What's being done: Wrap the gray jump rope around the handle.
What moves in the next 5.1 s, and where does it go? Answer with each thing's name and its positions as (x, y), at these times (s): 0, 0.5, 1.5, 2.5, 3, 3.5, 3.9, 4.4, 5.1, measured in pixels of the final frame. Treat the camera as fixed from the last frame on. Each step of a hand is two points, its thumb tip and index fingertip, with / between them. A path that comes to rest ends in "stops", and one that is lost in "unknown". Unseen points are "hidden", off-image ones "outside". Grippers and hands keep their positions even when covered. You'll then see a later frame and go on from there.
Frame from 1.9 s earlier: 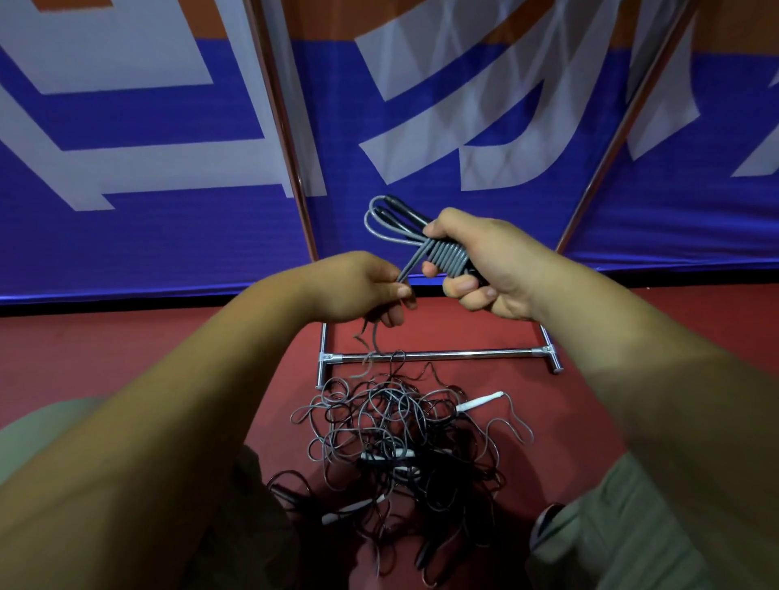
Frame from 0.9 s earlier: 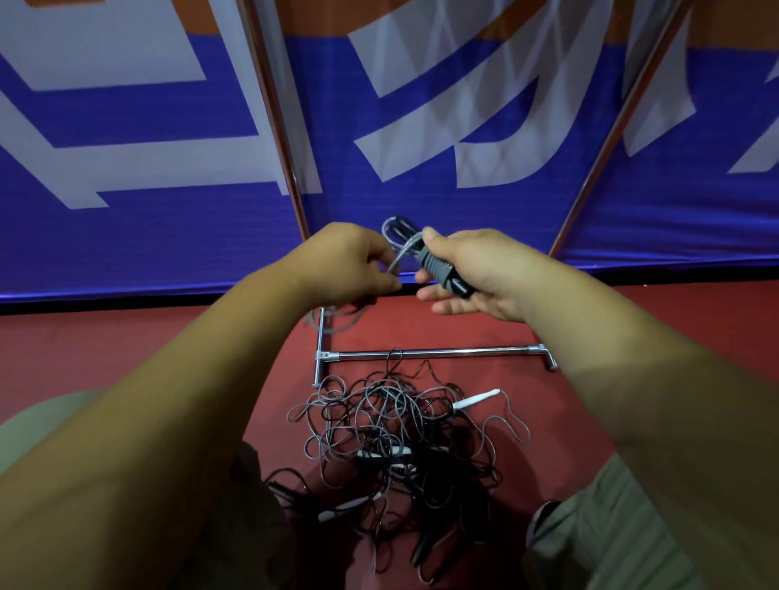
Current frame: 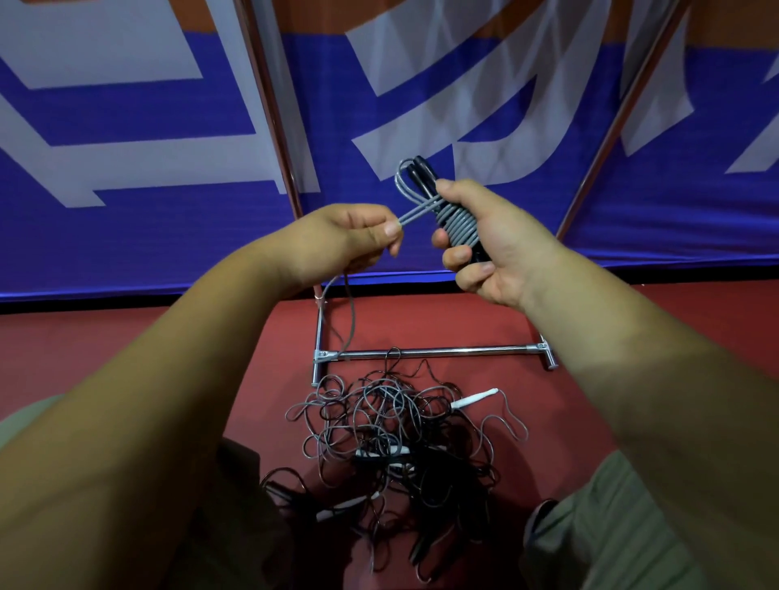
gray jump rope with black handles: (450, 217) (441, 230) (419, 326) (445, 240) (444, 240) (434, 255) (426, 304) (449, 274) (446, 251)
left hand: (396, 226)/(391, 254) (399, 241)/(394, 268) (400, 278)/(405, 272) (398, 220)/(422, 229) (417, 255)/(415, 288) (400, 270)/(405, 284) (393, 294)/(404, 290) (380, 257)/(405, 244) (400, 214)/(407, 240)
right hand: (436, 186)/(440, 214) (432, 208)/(428, 236) (388, 315)/(396, 326) (439, 191)/(428, 232) (433, 208)/(429, 241) (412, 225)/(421, 256) (398, 280)/(394, 327) (434, 236)/(435, 264) (439, 204)/(438, 238)

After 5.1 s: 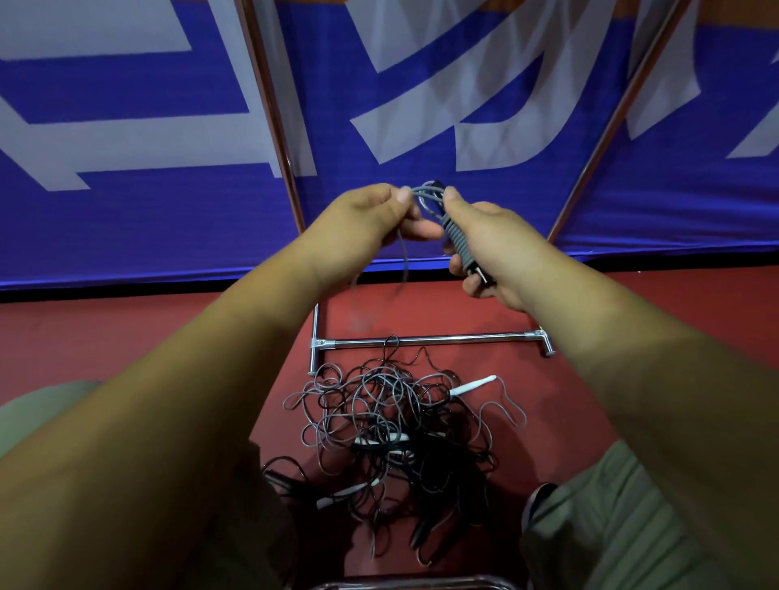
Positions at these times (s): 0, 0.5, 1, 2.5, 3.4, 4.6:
gray jump rope with black handles: (454, 235) (461, 233) (455, 235) (443, 256) (439, 257) (447, 281)
left hand: (406, 196)/(414, 223) (416, 251)/(430, 259) (415, 249)/(424, 264) (406, 243)/(379, 255) (409, 254)/(398, 268) (393, 251)/(398, 239)
right hand: (447, 186)/(444, 222) (439, 191)/(443, 218) (437, 203)/(433, 233) (425, 200)/(418, 240) (416, 218)/(408, 259) (416, 250)/(422, 264)

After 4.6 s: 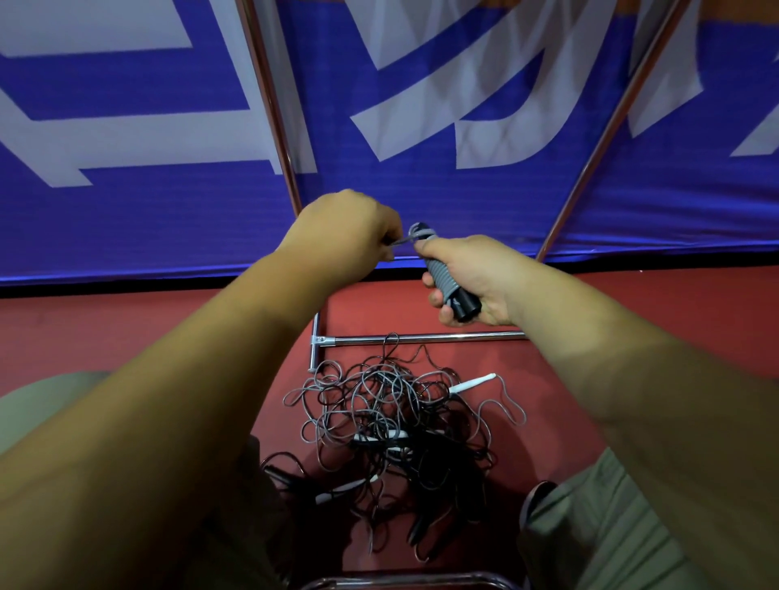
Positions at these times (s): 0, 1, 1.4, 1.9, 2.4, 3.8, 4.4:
gray jump rope with black handles: (444, 277) (456, 235) (439, 258) (445, 257) (453, 241) (463, 240) (444, 282)
left hand: (391, 248)/(395, 235) (410, 203)/(421, 226) (395, 251)/(387, 264) (379, 264)/(394, 275) (485, 316)/(440, 198) (430, 234)/(431, 258) (393, 276)/(395, 288)
right hand: (413, 247)/(419, 261) (445, 193)/(425, 220) (412, 203)/(405, 255) (416, 204)/(411, 243) (457, 191)/(421, 219) (439, 184)/(433, 230) (399, 253)/(409, 295)

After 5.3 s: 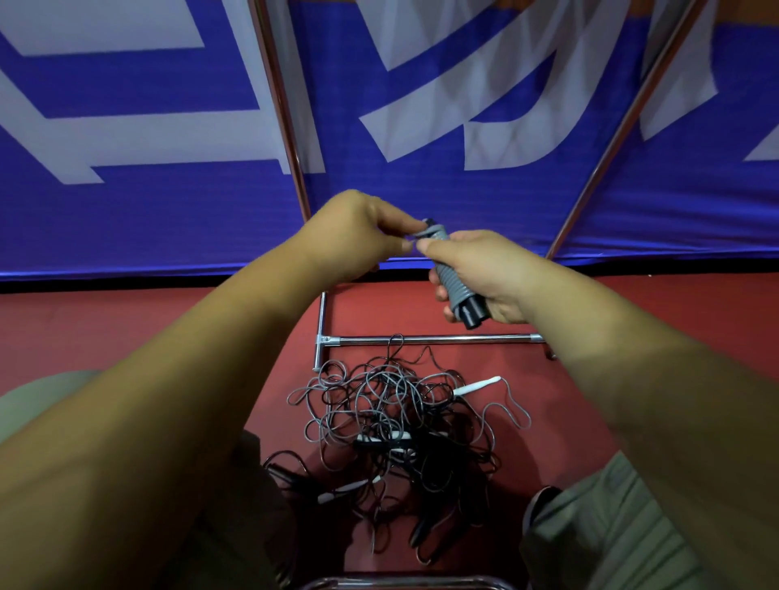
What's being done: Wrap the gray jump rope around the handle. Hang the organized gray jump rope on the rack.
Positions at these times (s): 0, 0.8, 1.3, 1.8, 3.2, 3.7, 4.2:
gray jump rope with black handles: (453, 280) (451, 261) (447, 266) (448, 272) (449, 274) (409, 254) (360, 125)
left hand: (407, 243)/(420, 223) (406, 235)/(411, 225) (406, 235)/(434, 220) (411, 231)/(410, 224) (408, 189)/(412, 185) (395, 137)/(387, 142) outside
right hand: (414, 243)/(424, 256) (419, 222)/(425, 233) (432, 215)/(434, 237) (433, 215)/(416, 236) (398, 230)/(415, 254) (394, 203)/(405, 196) (344, 16)/(343, 22)

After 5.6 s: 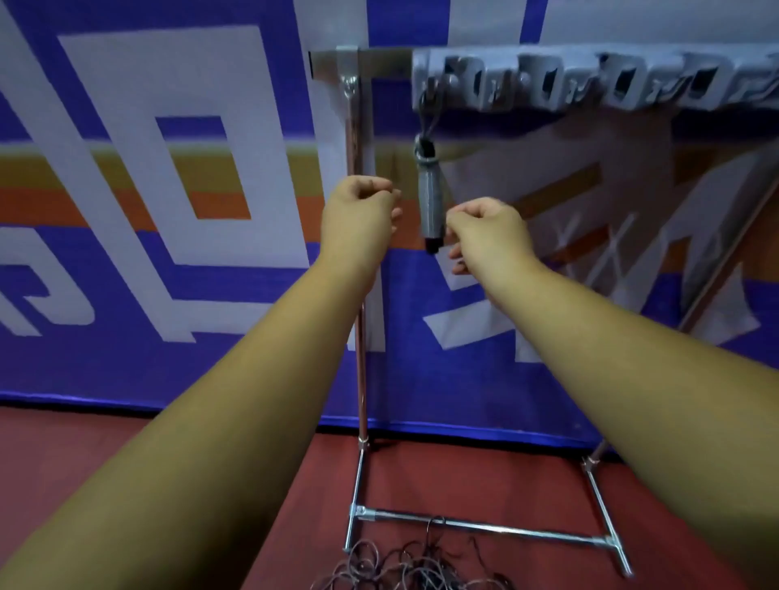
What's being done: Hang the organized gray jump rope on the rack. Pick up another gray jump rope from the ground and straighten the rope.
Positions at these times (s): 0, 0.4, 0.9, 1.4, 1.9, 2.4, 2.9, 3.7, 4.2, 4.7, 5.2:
gray jump rope with white handles: (408, 574) (408, 574) (408, 574) (408, 574) (408, 574) (408, 574) (436, 585) (458, 522) (477, 446) (489, 399) (448, 408)
left hand: (386, 208)/(390, 196) (407, 424)/(410, 421) (391, 583)/outside outside outside outside outside/(396, 575) (442, 509)/(447, 516) (464, 424)/(473, 433) (487, 517)/(473, 471) (456, 418)/(478, 442)
right hand: (456, 221)/(447, 224) (429, 443)/(427, 447) outside outside outside outside outside/(457, 572) (451, 565)/(447, 563) (471, 506)/(459, 506) (542, 434)/(511, 441) (509, 530)/(474, 493)

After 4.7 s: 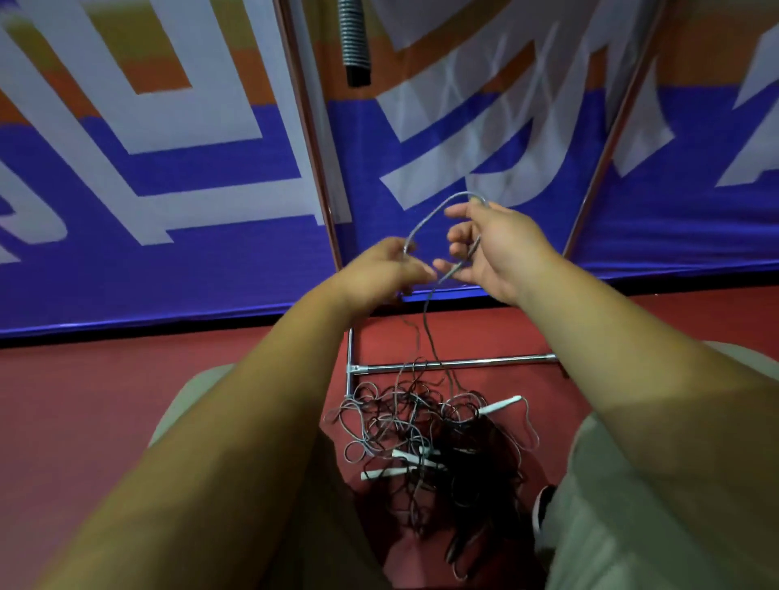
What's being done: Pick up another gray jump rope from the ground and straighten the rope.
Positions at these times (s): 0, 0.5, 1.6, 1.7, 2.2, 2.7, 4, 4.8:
gray jump rope with white handles: (438, 219) (406, 234) (438, 263) (437, 261) (426, 255) (438, 257) (426, 257) (435, 265)
left hand: (432, 276)/(422, 256) (402, 212)/(422, 228) (441, 276)/(452, 300) (440, 276)/(451, 292) (379, 226)/(396, 224) (416, 299)/(447, 284) (400, 268)/(423, 251) (413, 240)/(425, 248)
right hand: (469, 206)/(445, 216) (453, 294)/(428, 283) (474, 214)/(464, 218) (473, 222)/(463, 226) (436, 270)/(413, 295) (450, 215)/(439, 219) (424, 256)/(427, 266) (442, 235)/(431, 283)

